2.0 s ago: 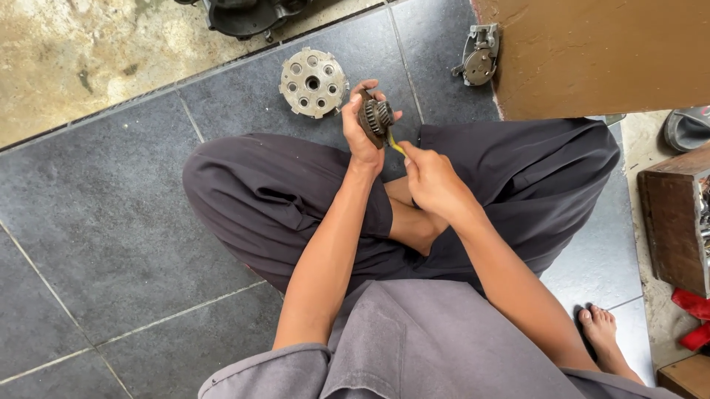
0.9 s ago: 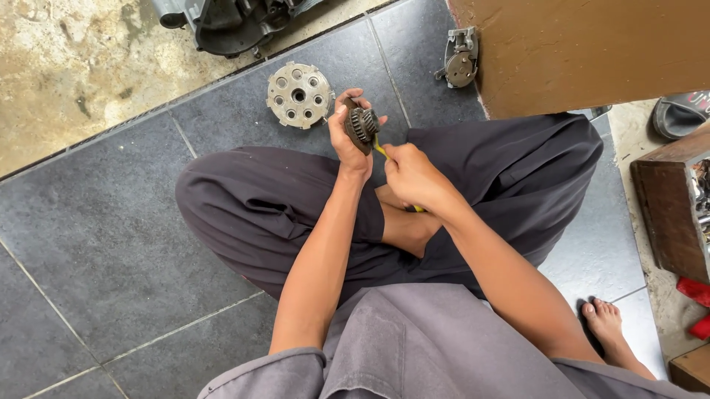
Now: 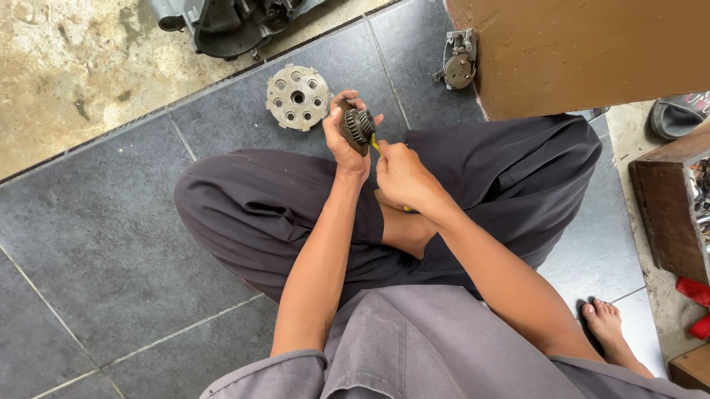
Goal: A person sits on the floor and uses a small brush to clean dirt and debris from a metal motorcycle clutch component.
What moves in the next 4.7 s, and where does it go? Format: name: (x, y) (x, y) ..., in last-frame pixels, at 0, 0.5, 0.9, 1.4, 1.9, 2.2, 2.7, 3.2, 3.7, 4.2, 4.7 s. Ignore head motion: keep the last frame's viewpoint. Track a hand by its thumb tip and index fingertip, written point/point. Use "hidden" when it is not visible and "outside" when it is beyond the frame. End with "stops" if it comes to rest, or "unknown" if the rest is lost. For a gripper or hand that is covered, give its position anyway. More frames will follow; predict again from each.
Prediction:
small yellow-handled brush: (384, 158) (386, 166) (386, 166) (386, 166) (386, 165) (388, 159) (398, 151) (408, 143) (431, 143) (483, 393) (471, 315)
left hand: (335, 106)/(352, 90) (334, 101)/(353, 86) (329, 102)/(350, 86) (334, 102)/(351, 86) (337, 101)/(354, 86) (334, 104)/(354, 89) (334, 105)/(354, 93) (349, 107)/(368, 87) (336, 110)/(362, 83) (337, 106)/(356, 82) (334, 110)/(358, 89)
right hand: (381, 159)/(382, 146) (381, 169)/(381, 153) (384, 169)/(384, 154) (385, 169)/(382, 153) (385, 167)/(382, 151) (386, 161)/(384, 142) (402, 157)/(392, 140) (409, 145)/(398, 132) (423, 148)/(417, 135) (592, 305)/(586, 303) (578, 295)/(586, 295)

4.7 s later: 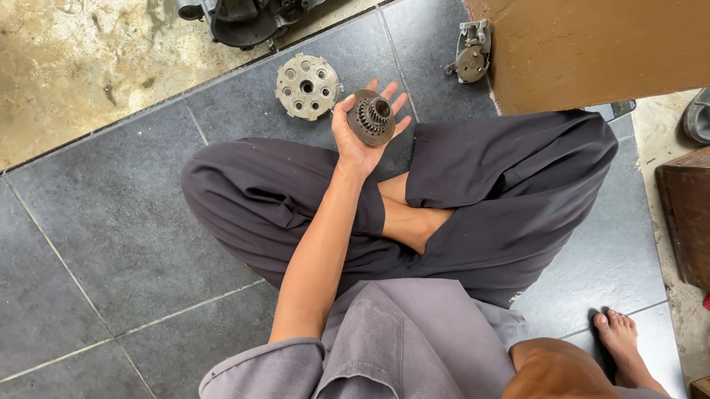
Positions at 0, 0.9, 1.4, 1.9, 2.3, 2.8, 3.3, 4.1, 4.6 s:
round metal clutch gear: (372, 117) (379, 112) (385, 118) (386, 110) (384, 103) (384, 106) (384, 112) stops
small yellow-handled brush: (477, 316) (450, 78) (415, 98) (415, 97) (395, 118) (394, 123) (413, 96) (411, 99) (410, 101)
left hand: (348, 98)/(375, 79) (349, 88)/(373, 98) (361, 88)/(375, 108) (361, 81)/(375, 96) (357, 85)/(373, 97) (362, 98)/(367, 98) (363, 101)/(369, 98) (383, 113)/(357, 92) (395, 130)/(367, 86)
right hand: (596, 306)/(605, 308) (422, 103)/(427, 86) (403, 108)/(403, 102) (404, 103)/(403, 99) (399, 112)/(388, 102) (392, 128)/(384, 116) (404, 110)/(410, 95) (404, 110)/(407, 94) (417, 106)/(406, 91)

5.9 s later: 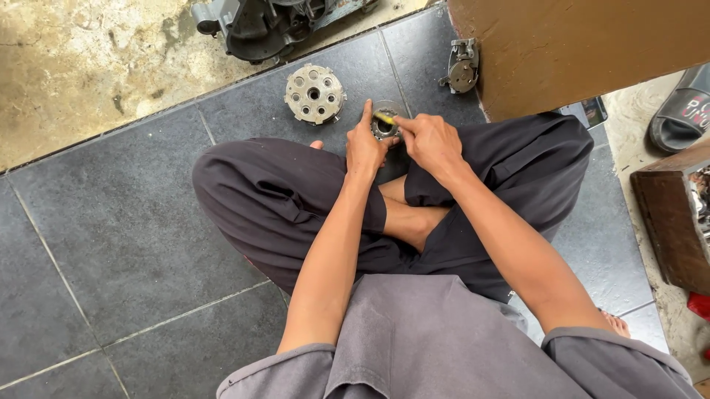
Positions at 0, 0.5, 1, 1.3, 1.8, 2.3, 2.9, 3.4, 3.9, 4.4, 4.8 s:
round metal clutch gear: (385, 124) (383, 125) (380, 129) (378, 131) (373, 135) (375, 134) (376, 135) (372, 138) stops
left hand: (394, 141)/(369, 106) (393, 144)/(365, 106) (390, 145)/(360, 112) (388, 146)/(358, 114) (385, 151)/(355, 119) (389, 147)/(352, 121) (386, 148)/(354, 120) (378, 153)/(357, 114) (378, 158)/(353, 124) (372, 155)/(345, 138) (371, 147)/(348, 137)
right hand: (405, 133)/(395, 124) (401, 136)/(392, 125) (398, 134)/(389, 122) (397, 131)/(388, 122) (393, 127)/(392, 124) (391, 121)/(394, 129) (393, 116)/(394, 117) (394, 120)/(396, 121) (390, 120)/(393, 124) (383, 124)/(392, 127) (378, 129)/(392, 130)

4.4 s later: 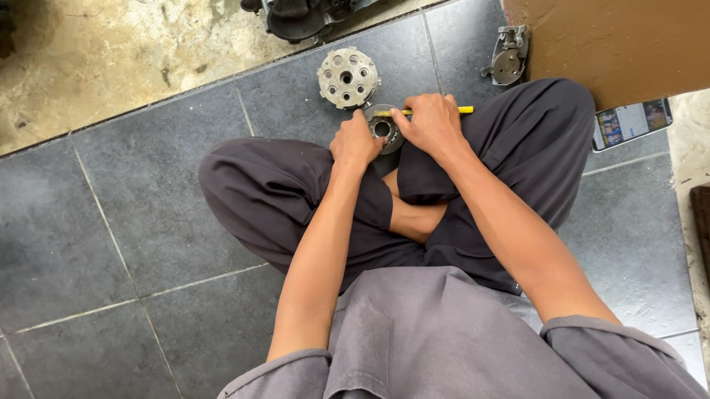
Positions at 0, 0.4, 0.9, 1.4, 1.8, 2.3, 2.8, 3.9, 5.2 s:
small yellow-handled brush: (419, 112) (420, 113) (419, 116) (416, 119) (418, 117) (418, 119) (583, 188) hidden (401, 107)
left hand: (382, 141)/(357, 119) (382, 132)/(360, 119) (378, 134)/(366, 117) (377, 133)/(366, 118) (377, 137)/(368, 122) (378, 136)/(366, 121) (375, 137)/(361, 125) (375, 136)/(359, 136) (371, 140)/(355, 139)
right hand: (396, 111)/(407, 114) (391, 115)/(406, 117) (391, 115)/(405, 119) (390, 119)/(403, 123) (390, 118)/(402, 123) (391, 120)/(405, 125) (526, 162)/(537, 147) (664, 174)/(654, 177) (377, 105)/(385, 107)

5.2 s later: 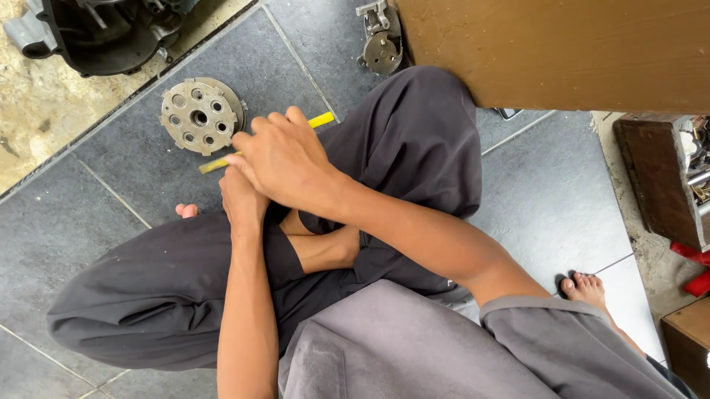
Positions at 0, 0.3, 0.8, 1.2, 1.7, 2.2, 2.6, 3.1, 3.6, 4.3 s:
round metal clutch gear: hidden (260, 163) (256, 166) (258, 166) (260, 162) (277, 155) (274, 158) (278, 158) stops
small yellow-handled brush: (266, 143) (289, 145) (287, 141) (288, 145) (288, 135) (298, 130) (298, 133) (303, 142) (305, 137) (303, 133)
left hand: (265, 167)/(249, 169) (263, 169)/(245, 166) (261, 172)/(245, 167) (261, 172)/(246, 168) (268, 166)/(251, 166) (289, 164)/(258, 150) (285, 173)/(255, 152) (287, 172)/(256, 146) (286, 171)/(255, 142) (285, 166)/(252, 137)
right hand: (233, 159)/(249, 150) (263, 158)/(278, 151) (261, 154)/(276, 149) (262, 157)/(276, 151) (263, 147)/(277, 141) (271, 143)/(287, 138) (272, 149)/(288, 142) stops

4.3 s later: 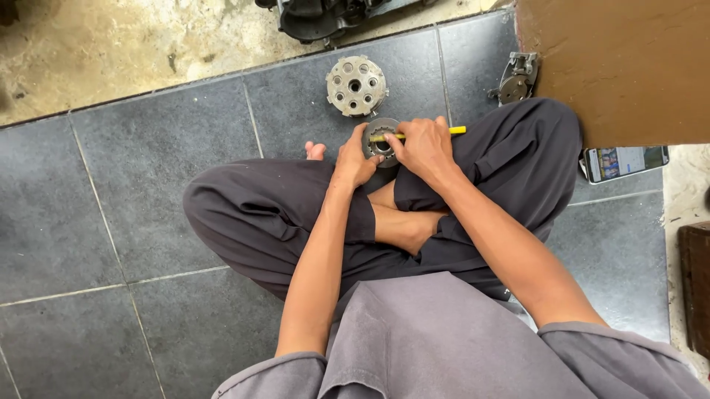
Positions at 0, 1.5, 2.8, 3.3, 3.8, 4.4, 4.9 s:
left hand: (382, 156)/(368, 124) (382, 156)/(367, 127) (384, 154)/(365, 131) (385, 157)/(366, 133) (369, 152)/(352, 128) (412, 232)/(439, 173) (319, 147)/(330, 118)

